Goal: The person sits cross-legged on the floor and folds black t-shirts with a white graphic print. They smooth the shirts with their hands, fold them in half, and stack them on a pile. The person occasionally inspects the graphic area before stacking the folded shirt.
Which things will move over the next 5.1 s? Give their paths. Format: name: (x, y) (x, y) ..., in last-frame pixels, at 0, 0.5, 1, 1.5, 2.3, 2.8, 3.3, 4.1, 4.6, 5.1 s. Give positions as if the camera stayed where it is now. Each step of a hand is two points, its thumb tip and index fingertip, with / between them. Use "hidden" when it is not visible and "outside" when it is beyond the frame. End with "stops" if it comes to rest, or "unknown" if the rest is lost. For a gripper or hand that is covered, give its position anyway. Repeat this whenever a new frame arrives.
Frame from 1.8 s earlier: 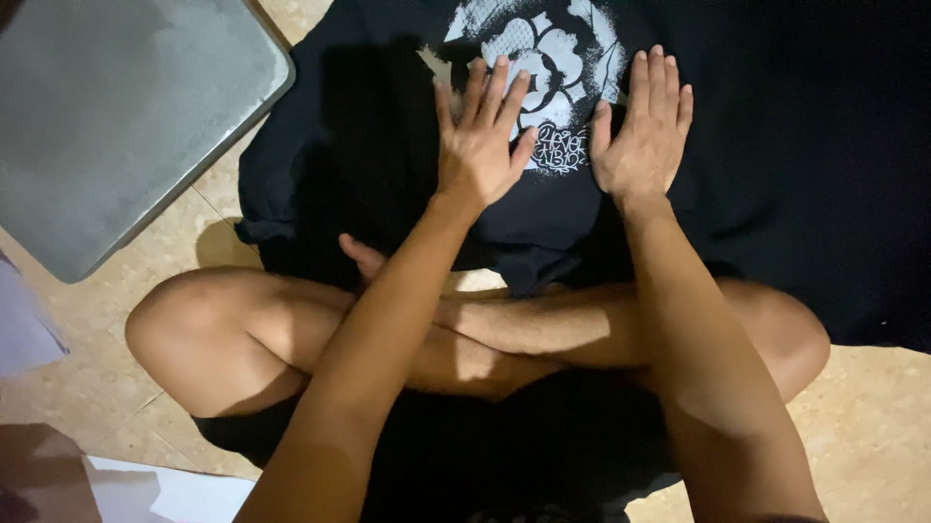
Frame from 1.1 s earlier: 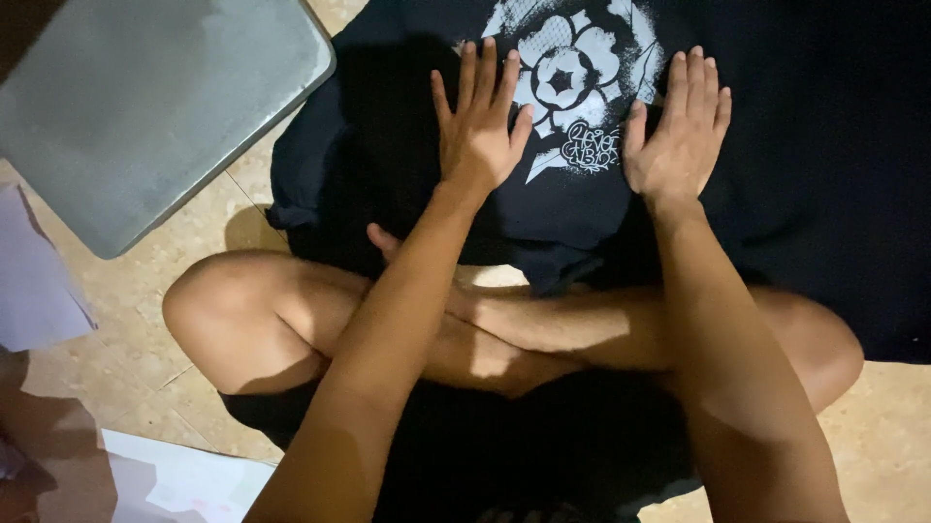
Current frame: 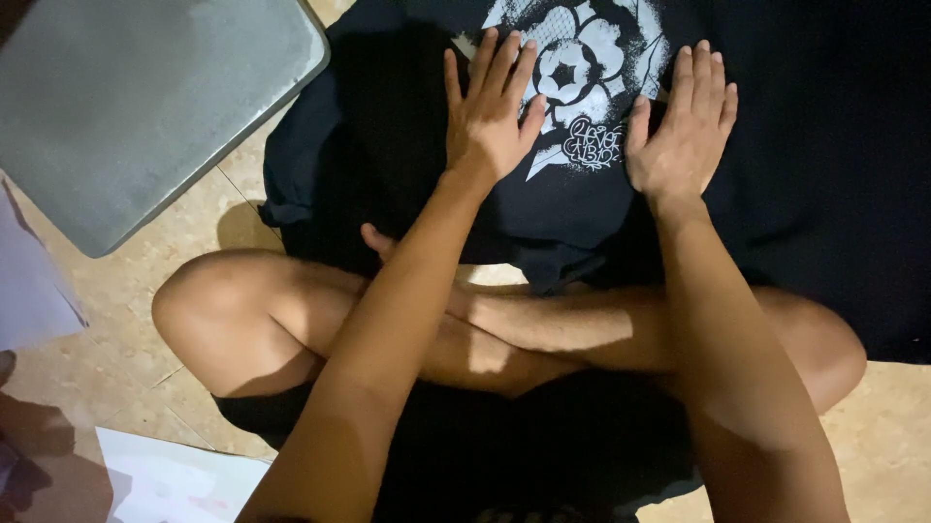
left hand: (541, 95)/(534, 44) (541, 98)/(540, 57) (540, 96)/(543, 57) (542, 92)/(538, 54) (540, 92)/(535, 50) (601, 144)/(596, 76) (600, 144)/(593, 78) (575, 119)/(572, 60) (571, 114)/(568, 69) (577, 119)/(573, 70)

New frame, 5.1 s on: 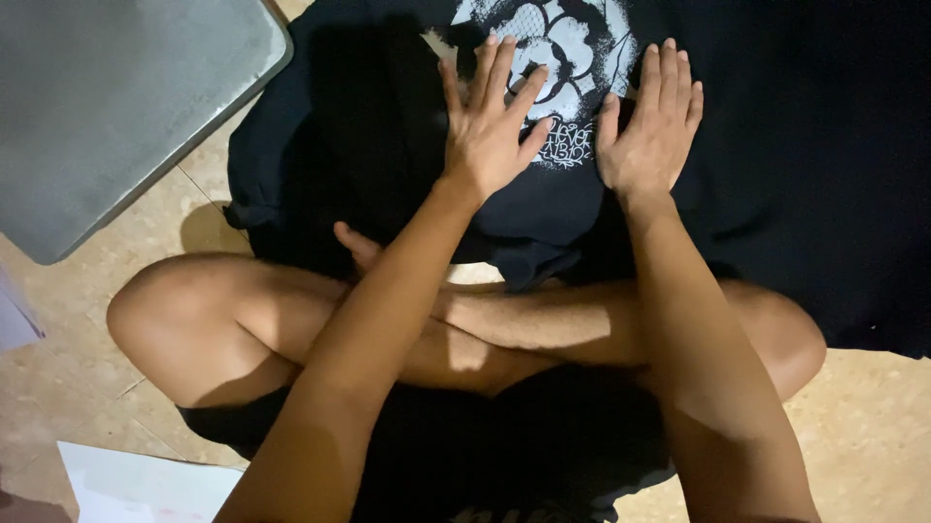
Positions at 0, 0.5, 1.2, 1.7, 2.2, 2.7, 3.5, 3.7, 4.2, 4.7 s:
left hand: (550, 117)/(544, 68) (502, 93)/(474, 31) (495, 128)/(491, 72) (498, 129)/(492, 71) (494, 126)/(491, 72) (498, 125)/(495, 71) (500, 122)/(498, 70) (508, 128)/(496, 71) (520, 153)/(513, 103) (519, 157)/(516, 104)
right hand: (611, 94)/(652, 46) (615, 94)/(656, 46) (515, 129)/(519, 74) (693, 57)/(743, 22) (545, 109)/(552, 49) (553, 112)/(556, 57) (583, 93)/(610, 35) (594, 99)/(622, 47) (648, 98)/(686, 57) (648, 105)/(681, 60)

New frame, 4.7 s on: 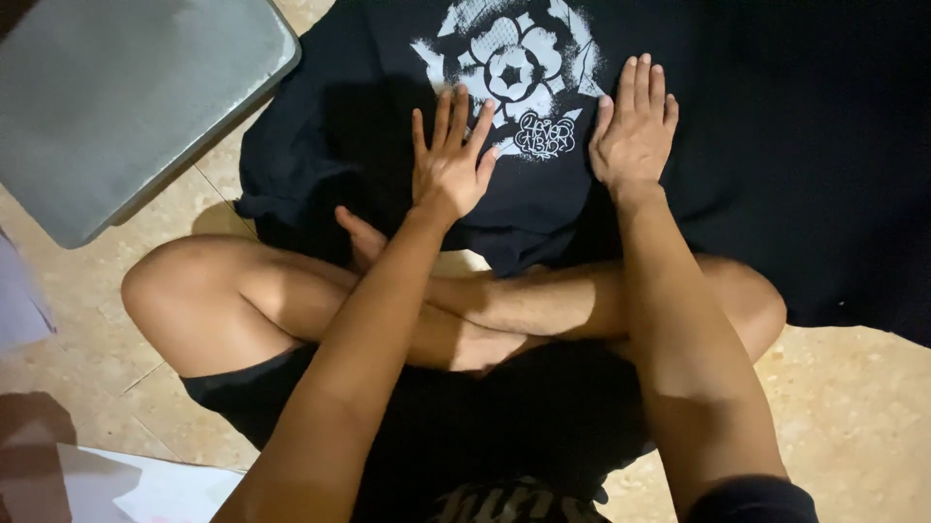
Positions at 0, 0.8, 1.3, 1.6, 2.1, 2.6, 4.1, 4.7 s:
left hand: (497, 148)/(491, 99) (497, 162)/(496, 148) (497, 154)/(496, 150) (493, 151)/(493, 148) (494, 146)/(494, 144) (492, 146)/(493, 144) (490, 117)/(484, 68) (494, 125)/(481, 60)
right hand: (608, 98)/(633, 59) (606, 97)/(633, 60) (604, 98)/(633, 58) (603, 96)/(632, 58) (603, 95)/(631, 58) (602, 95)/(631, 57) (497, 114)/(498, 61) (521, 67)/(553, 1)

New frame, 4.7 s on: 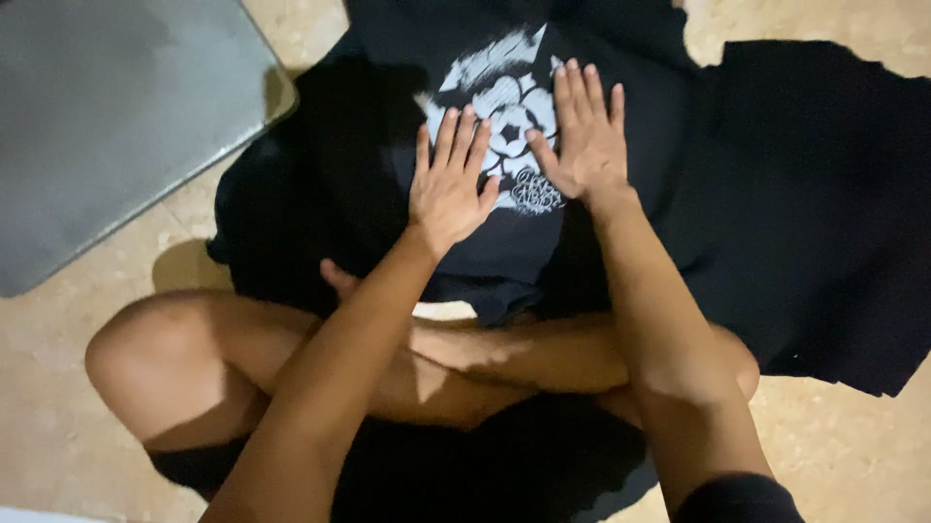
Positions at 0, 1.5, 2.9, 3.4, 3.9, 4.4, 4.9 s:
left hand: (496, 179)/(488, 118) (491, 105)/(494, 101) (492, 172)/(484, 119) stops
right hand: (529, 130)/(561, 68) (576, 127)/(543, 123) (504, 168)/(531, 113) (619, 128)/(669, 92) (566, 142)/(585, 95) (569, 60)/(563, 20) (549, 124)/(546, 67)

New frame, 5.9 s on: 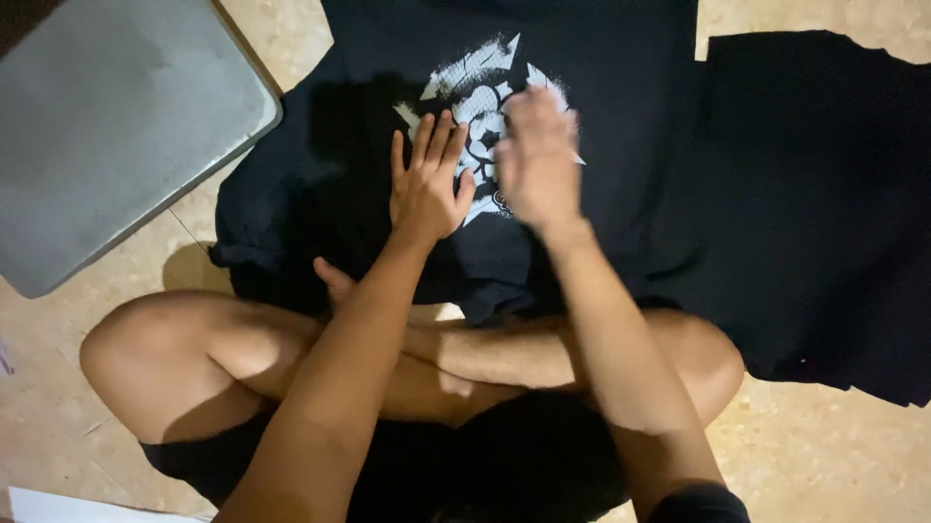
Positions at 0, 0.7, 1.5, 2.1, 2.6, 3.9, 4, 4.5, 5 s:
left hand: (469, 172)/(465, 124) (467, 171)/(463, 125) (466, 174)/(461, 127) (500, 193)/(488, 148) (467, 109)/(466, 62) (498, 178)/(492, 127) (491, 179)/(485, 129) (465, 178)/(468, 137) (467, 175)/(469, 133)
right hand: (507, 143)/(511, 98) (581, 113)/(629, 75) (558, 118)/(592, 73) (574, 114)/(607, 76) (580, 115)/(608, 80) (603, 113)/(622, 86) (642, 109)/(650, 86) (467, 214)/(470, 161) (525, 146)/(556, 97)

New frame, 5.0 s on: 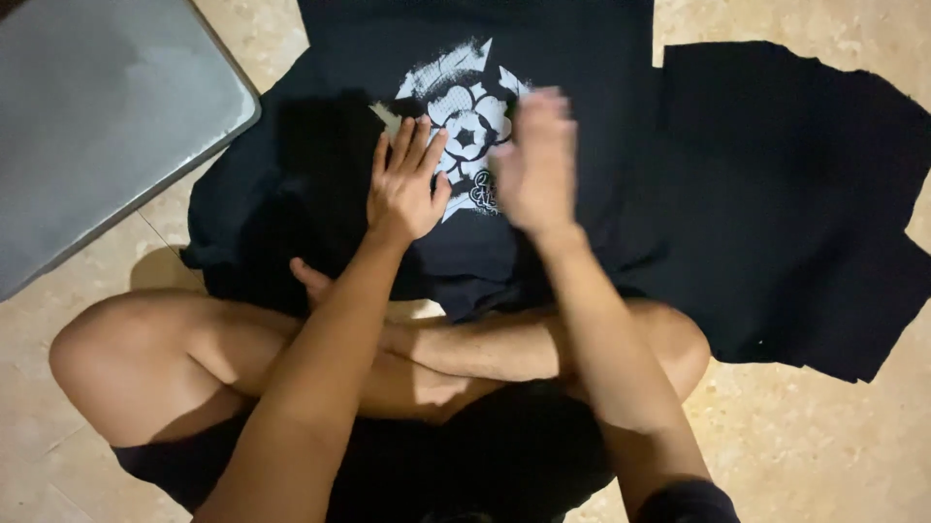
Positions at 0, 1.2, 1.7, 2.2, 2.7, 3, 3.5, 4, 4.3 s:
left hand: (443, 170)/(445, 129) (440, 175)/(444, 133) (441, 173)/(442, 133) (493, 157)/(483, 104) (491, 166)/(482, 113) (491, 166)/(483, 112) (492, 166)/(483, 113) (492, 165)/(484, 113) (458, 173)/(450, 136)
right hand: (498, 141)/(526, 94) (605, 133)/(642, 113) (483, 168)/(497, 120) (515, 151)/(540, 106) (516, 152)/(541, 106) (516, 149)/(541, 105) (517, 151)/(541, 106) (516, 149)/(541, 105) (554, 139)/(572, 107)

